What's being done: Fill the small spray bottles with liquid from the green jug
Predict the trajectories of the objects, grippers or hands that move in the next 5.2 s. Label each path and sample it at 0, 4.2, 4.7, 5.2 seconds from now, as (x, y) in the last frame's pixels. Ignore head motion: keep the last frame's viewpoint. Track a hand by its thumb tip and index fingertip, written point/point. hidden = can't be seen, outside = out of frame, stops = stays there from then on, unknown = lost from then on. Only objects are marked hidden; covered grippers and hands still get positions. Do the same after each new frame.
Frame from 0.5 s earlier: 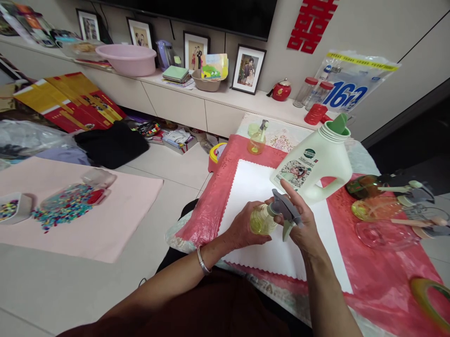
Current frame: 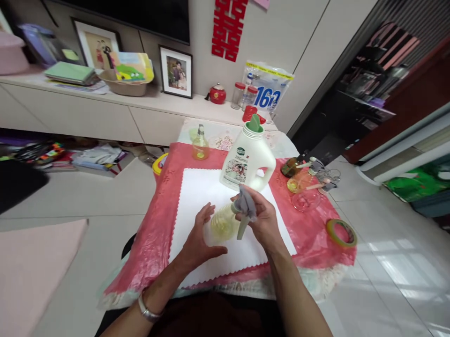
yellow spray bottle with grey trigger head: (226, 223) (297, 215) stops
small yellow translucent bottle: (200, 147) (214, 220) (215, 219) (217, 219)
grey and green spray head: (201, 130) (225, 203) (225, 202) (242, 194)
left hand: (227, 247)/(209, 205) (227, 232)/(213, 205) stops
right hand: (234, 215)/(240, 188) (214, 210)/(217, 190) (217, 207)/(215, 193) (225, 199)/(225, 185)

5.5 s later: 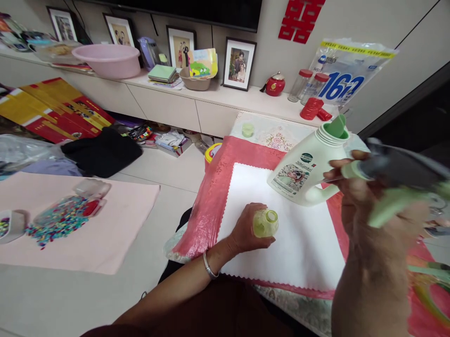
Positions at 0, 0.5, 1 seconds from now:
grey and green spray head: (397, 176) (261, 188) (253, 189)
right hand: (344, 177)/(352, 155) (267, 195)/(264, 188) (337, 186)/(353, 171)

